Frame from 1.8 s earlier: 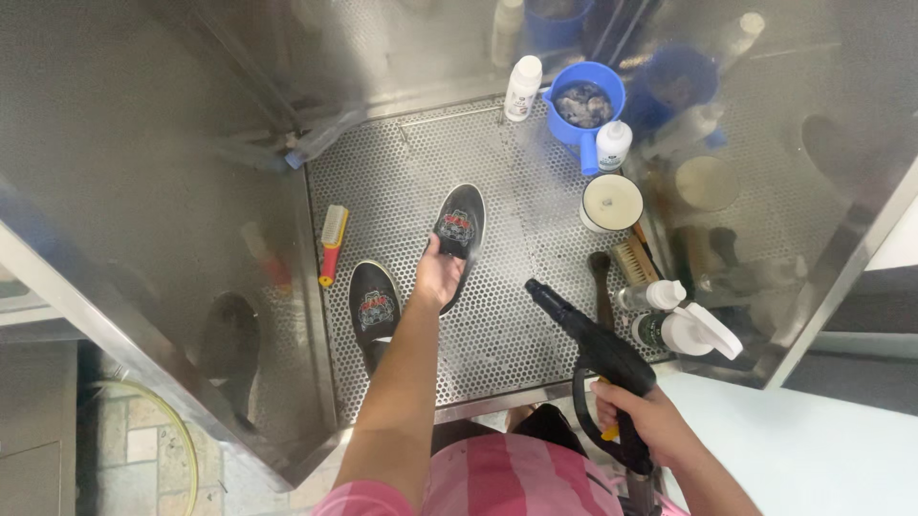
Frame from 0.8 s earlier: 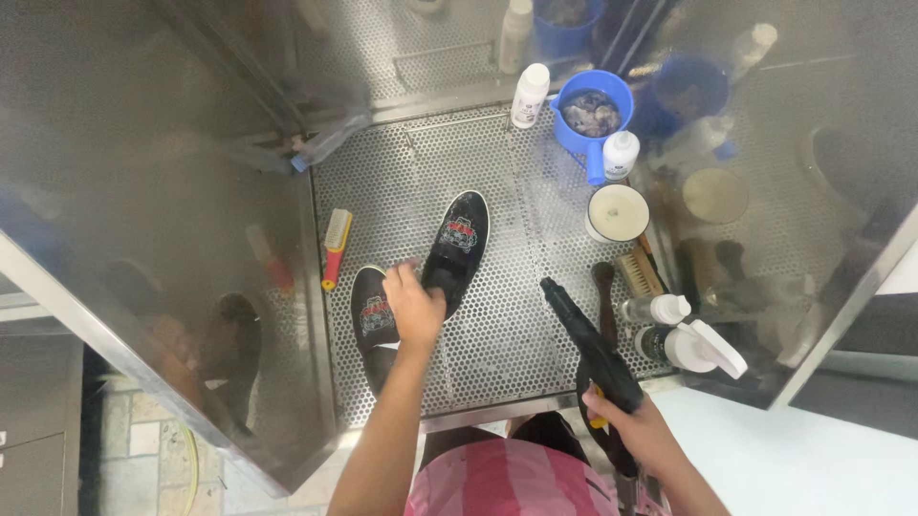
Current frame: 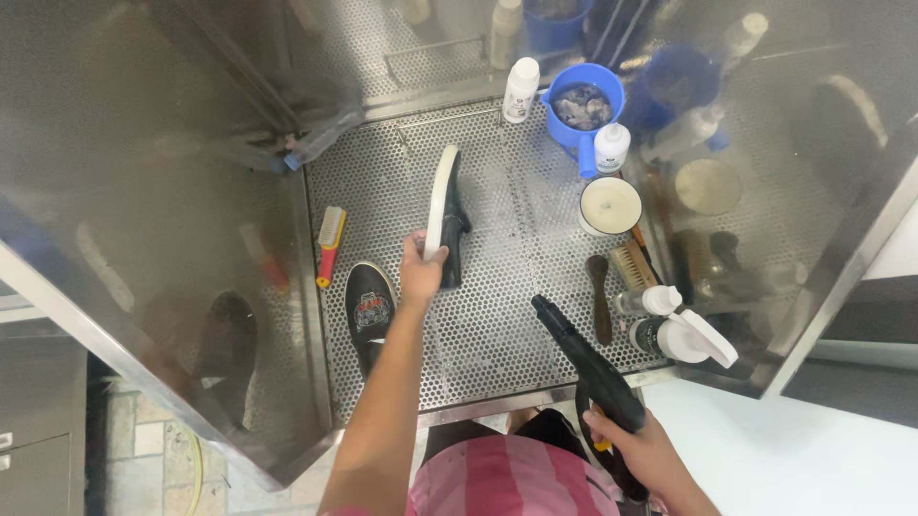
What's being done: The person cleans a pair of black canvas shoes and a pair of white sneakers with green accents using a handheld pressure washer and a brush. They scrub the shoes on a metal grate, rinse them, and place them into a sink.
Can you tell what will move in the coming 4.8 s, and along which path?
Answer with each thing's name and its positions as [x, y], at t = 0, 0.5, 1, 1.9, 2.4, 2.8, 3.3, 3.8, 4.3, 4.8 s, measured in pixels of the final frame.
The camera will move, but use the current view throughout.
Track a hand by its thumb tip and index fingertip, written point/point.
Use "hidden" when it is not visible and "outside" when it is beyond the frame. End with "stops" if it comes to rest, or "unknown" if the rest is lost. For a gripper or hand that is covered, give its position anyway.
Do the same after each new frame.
black pressure washer gun with yellow trigger: [602, 383] [590, 387] [587, 386] [595, 353] [587, 368] [596, 352] [611, 361] [601, 339] [610, 314] [612, 312]
left hand: [444, 249]/[427, 234] [461, 247]/[442, 236] [450, 250]/[441, 238] [455, 247]/[446, 238] [455, 248]/[446, 238] [456, 249]/[443, 238] [460, 280]/[423, 226] [456, 288]/[429, 229] stops
right hand: [590, 417]/[592, 415] [580, 423]/[590, 440] [578, 422]/[587, 435] [579, 387]/[584, 391] [575, 400]/[586, 413] [578, 383]/[586, 392] [602, 396]/[603, 405] [590, 371]/[601, 387] [596, 348]/[605, 360] [597, 348]/[603, 353]

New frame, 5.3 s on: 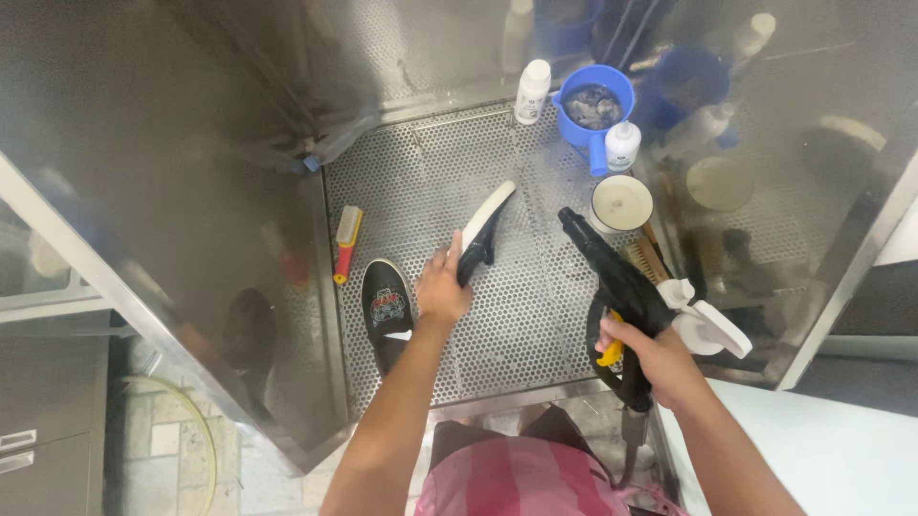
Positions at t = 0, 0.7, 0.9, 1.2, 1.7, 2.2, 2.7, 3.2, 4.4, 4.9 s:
black slip-on shoe with embroidered design: [480, 236] [482, 280] [485, 280] [485, 281] [483, 282] [484, 271] [494, 255] [474, 221] [470, 265] [466, 268]
black pressure washer gun with yellow trigger: [627, 292] [615, 357] [621, 365] [616, 365] [611, 369] [605, 359] [605, 363] [607, 366] [565, 340] [539, 308]
left hand: [465, 290]/[454, 231] [488, 233]/[477, 197] [491, 237]/[485, 212] [489, 230]/[474, 228] [480, 211]/[475, 211] [507, 286]/[453, 257] [463, 251]/[495, 249] [481, 238]/[459, 213] [485, 282]/[478, 279] [492, 304]/[499, 253]
right hand: [609, 325]/[609, 327] [602, 387]/[604, 389] [608, 395]/[611, 404] [604, 396]/[608, 396] [599, 398]/[602, 400] [593, 389]/[597, 393] [591, 392]/[598, 393] [595, 396]/[602, 397] [565, 379]/[570, 377] [535, 338]/[540, 338]

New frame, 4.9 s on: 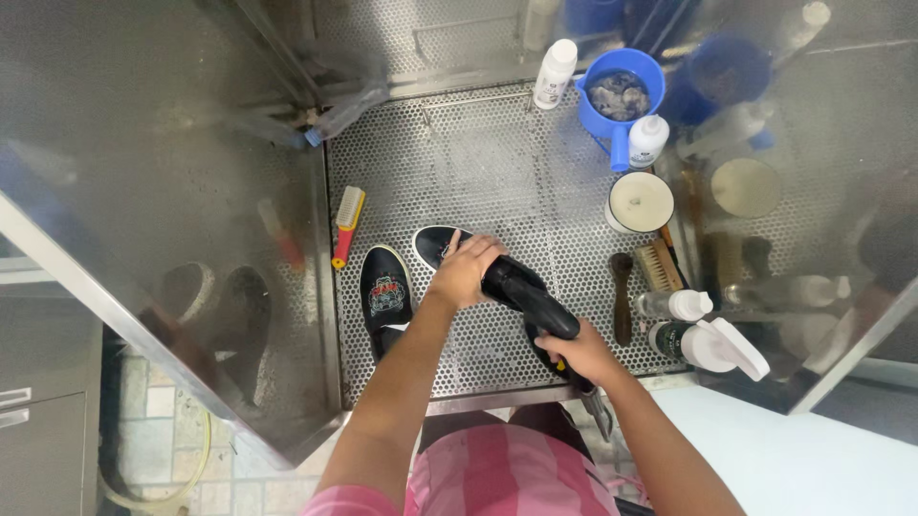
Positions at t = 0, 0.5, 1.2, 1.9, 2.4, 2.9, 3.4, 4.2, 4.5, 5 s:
black slip-on shoe with embroidered design: [470, 264] [469, 267] [469, 266] [478, 248] [496, 255] [466, 232] [470, 218] [465, 215] [455, 221] [453, 222]
black pressure washer gun with yellow trigger: [544, 311] [551, 317] [551, 313] [626, 377] [620, 368] [616, 373] [618, 360] [620, 365] [615, 371] [651, 356]
left hand: [495, 303]/[506, 250] [492, 303]/[502, 259] [489, 302]/[501, 257] [493, 247]/[479, 242] [480, 230]/[511, 246] [474, 237]/[457, 245] [474, 222]/[480, 227] [449, 211]/[461, 210] [472, 234]/[466, 238] [463, 237]/[459, 242]
right hand: [537, 342]/[543, 342] [544, 344]/[548, 345] [543, 341]/[547, 341] [610, 410]/[614, 403] [606, 401]/[610, 397] [609, 407]/[614, 398] [606, 393]/[618, 394] [605, 401]/[609, 400] [607, 401]/[604, 407] [637, 387]/[640, 392]

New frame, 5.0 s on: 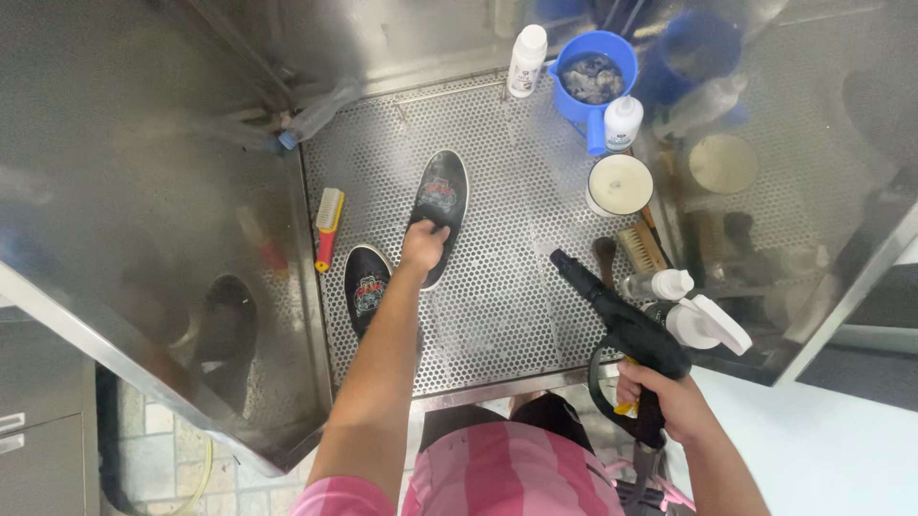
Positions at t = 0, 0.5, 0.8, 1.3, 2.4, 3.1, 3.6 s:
black slip-on shoe with embroidered design: [436, 215] [423, 211] [428, 206] [431, 184] [456, 192] [462, 187] [471, 216]
black pressure washer gun with yellow trigger: [637, 337] [596, 358] [634, 368] [631, 361] [611, 339] [586, 329] [608, 349]
left hand: [447, 230]/[443, 235] [439, 222]/[439, 223] [453, 225]/[445, 225] [481, 225]/[475, 218] [470, 235]/[424, 210] [478, 238]/[438, 211] [465, 235]/[461, 203]
right hand: [624, 368]/[628, 373] [591, 389]/[596, 398] [625, 401]/[622, 409] [621, 396]/[622, 401] [596, 368]/[598, 374] [572, 356]/[577, 359] [599, 383]/[604, 381]

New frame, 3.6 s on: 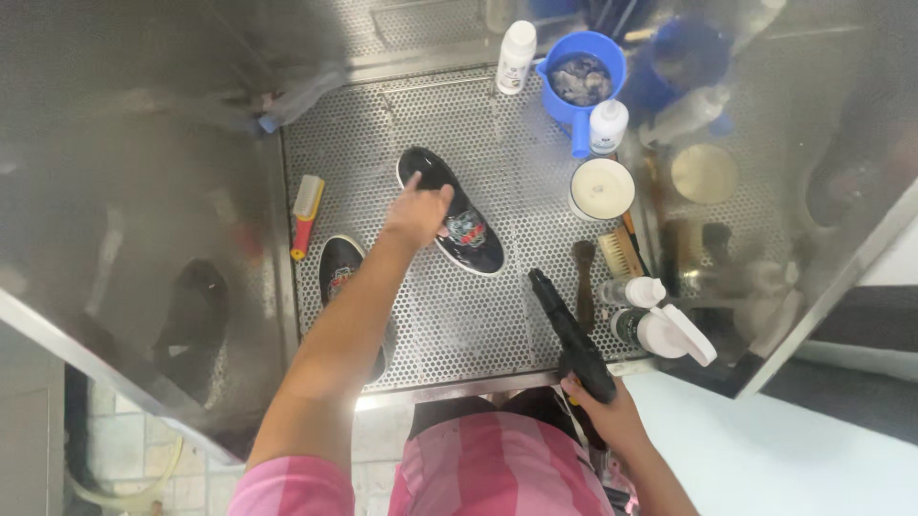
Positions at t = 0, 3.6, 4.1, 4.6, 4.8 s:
black slip-on shoe with embroidered design: [452, 212] [87, 192] [87, 191] [31, 201] [31, 201]
black pressure washer gun with yellow trigger: [579, 353] hidden hidden hidden [488, 300]
left hand: [444, 231]/[442, 198] [95, 220]/[93, 218] [86, 228]/[93, 220] [44, 244]/[50, 238] [91, 304]/[103, 296]

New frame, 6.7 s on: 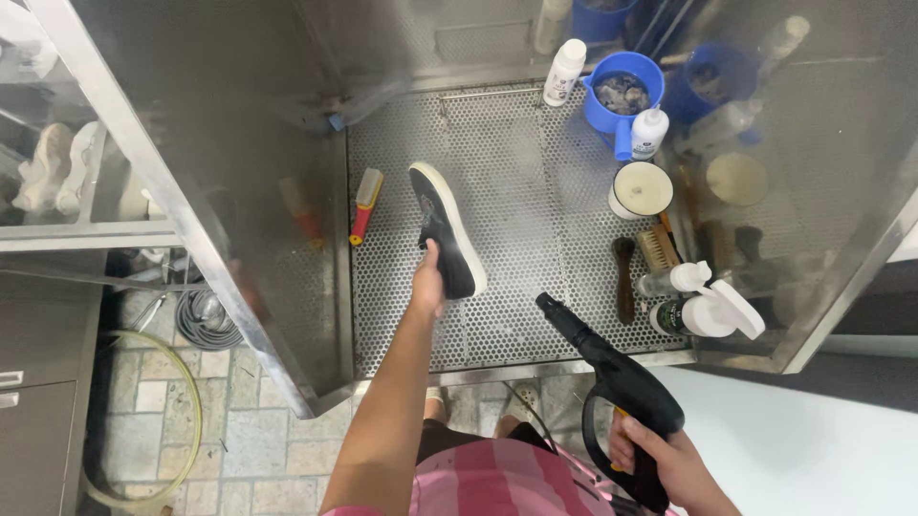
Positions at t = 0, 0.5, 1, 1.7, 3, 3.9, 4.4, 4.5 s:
black slip-on shoe with embroidered design: [448, 232] [450, 228] [451, 228] [432, 227] [434, 212] stops
black pressure washer gun with yellow trigger: [627, 383] [612, 367] [599, 369] [627, 379] [592, 390] [576, 359] [599, 336] [602, 342]
left hand: [432, 241]/[447, 243] [432, 238]/[450, 243] [436, 237]/[453, 248] [419, 245]/[438, 237] [442, 235]/[419, 214] [435, 234]/[423, 216] [435, 234]/[414, 211] [439, 234]/[411, 204]
right hand: [624, 420]/[619, 431] [608, 397]/[612, 415] [595, 401]/[601, 417] [615, 419]/[607, 419] [584, 429]/[592, 437] [566, 390]/[576, 404] [583, 376]/[584, 384] [587, 383]/[583, 383]

